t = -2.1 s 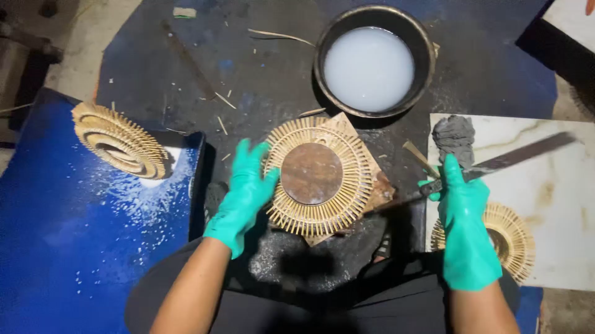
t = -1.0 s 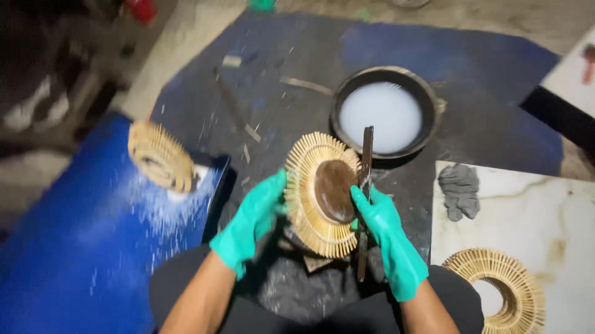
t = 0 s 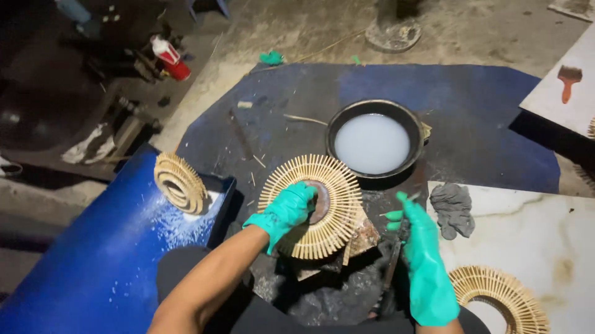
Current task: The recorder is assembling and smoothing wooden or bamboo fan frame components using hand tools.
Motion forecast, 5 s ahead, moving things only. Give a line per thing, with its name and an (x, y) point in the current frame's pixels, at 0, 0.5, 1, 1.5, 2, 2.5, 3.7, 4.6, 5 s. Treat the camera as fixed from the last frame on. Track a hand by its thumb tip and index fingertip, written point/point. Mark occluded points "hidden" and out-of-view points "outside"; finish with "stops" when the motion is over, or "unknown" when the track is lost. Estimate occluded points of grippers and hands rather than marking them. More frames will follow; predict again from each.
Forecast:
long dark metal file: (394, 260) (397, 241) (333, 277) (326, 267) (324, 270) (324, 272) (327, 267) stops
spoked bamboo ring: (310, 206) (288, 206) (284, 200) (281, 197) (278, 198) (280, 197) (276, 196) stops
round wooden disc with square knob: (312, 201) (292, 201) (289, 197) (286, 194) (282, 194) (284, 193) (281, 192) stops
left hand: (313, 201)/(314, 199) (306, 225)/(298, 182) (297, 217)/(297, 179) (287, 215)/(297, 178) (290, 214)/(297, 185) (285, 215)/(296, 176) (288, 215)/(293, 174) (284, 213)/(297, 182) (289, 209)/(297, 186)
right hand: (408, 203)/(399, 198) (402, 219)/(401, 204) (338, 248)/(337, 239) (328, 241)/(334, 231) (322, 244)/(327, 234) stops

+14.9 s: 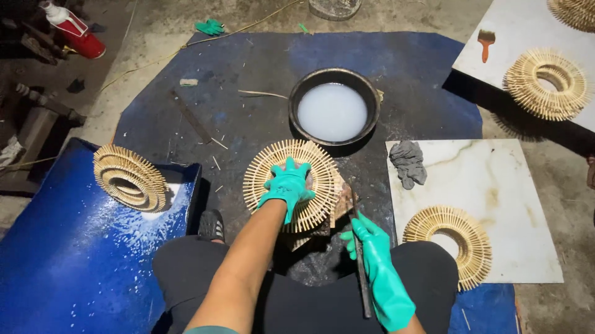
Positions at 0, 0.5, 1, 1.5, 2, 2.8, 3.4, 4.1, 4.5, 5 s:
left hand: (312, 198)/(309, 169) (311, 200)/(309, 168) (310, 199)/(310, 164) (307, 203)/(311, 167) (303, 204)/(308, 162) (306, 200)/(303, 159) (310, 199)/(302, 159) (302, 205)/(305, 165) stops

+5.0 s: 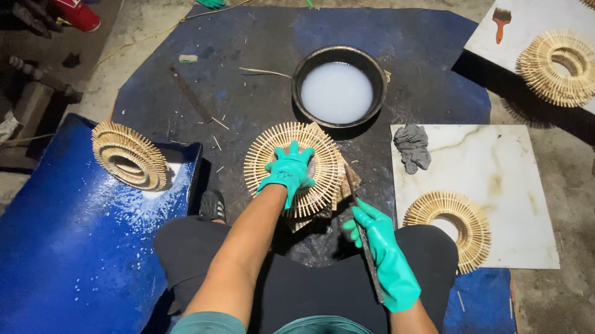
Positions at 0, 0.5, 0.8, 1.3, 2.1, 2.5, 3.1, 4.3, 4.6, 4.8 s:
long dark metal file: (363, 235) (362, 244) (362, 240) (361, 238) (362, 234) (364, 237) (362, 231) (382, 157) (368, 125) (356, 127)
spoked bamboo ring: (292, 170) (292, 168) (294, 170) (294, 170) (296, 172) (298, 175) (299, 170) (311, 159) stops
round wooden disc with square knob: (294, 165) (288, 166) (292, 168) (301, 166) (312, 171) (320, 176) (309, 174) (269, 195) stops
left hand: (312, 185)/(314, 154) (315, 184)/(312, 150) (311, 192)/(309, 148) (314, 187)/(306, 146) (310, 191)/(299, 150) (301, 198)/(291, 157) (301, 191)/(286, 158) (279, 180)/(276, 176) (283, 179)/(282, 173) (282, 178)/(283, 173)
right hand: (356, 211)/(355, 201) (358, 215)/(357, 206) (355, 214)/(354, 205) (357, 210)/(356, 201) (358, 206)/(358, 198) (359, 207)/(357, 197) (355, 205)/(352, 198) (366, 165)/(366, 156) (338, 135)/(345, 125) (330, 140)/(333, 130)

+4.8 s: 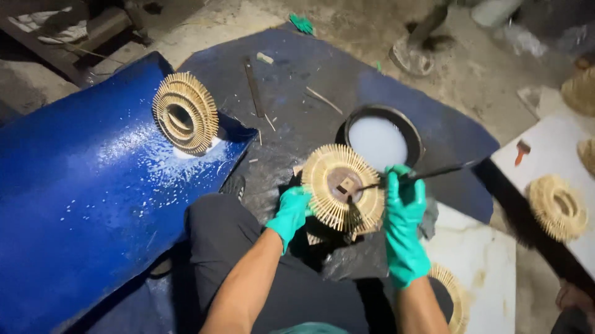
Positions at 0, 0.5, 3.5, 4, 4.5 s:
long dark metal file: (418, 177) (487, 203) hidden hidden hidden
spoked bamboo ring: (181, 118) (181, 118) (174, 146) (148, 154) (254, 140)
left hand: (311, 195)/(313, 191) (307, 192)/(311, 186) (220, 145)/(177, 140) (148, 168)/(136, 158) (202, 165)/(206, 152)
right hand: (391, 178)/(397, 172) (447, 195)/(450, 188) unknown

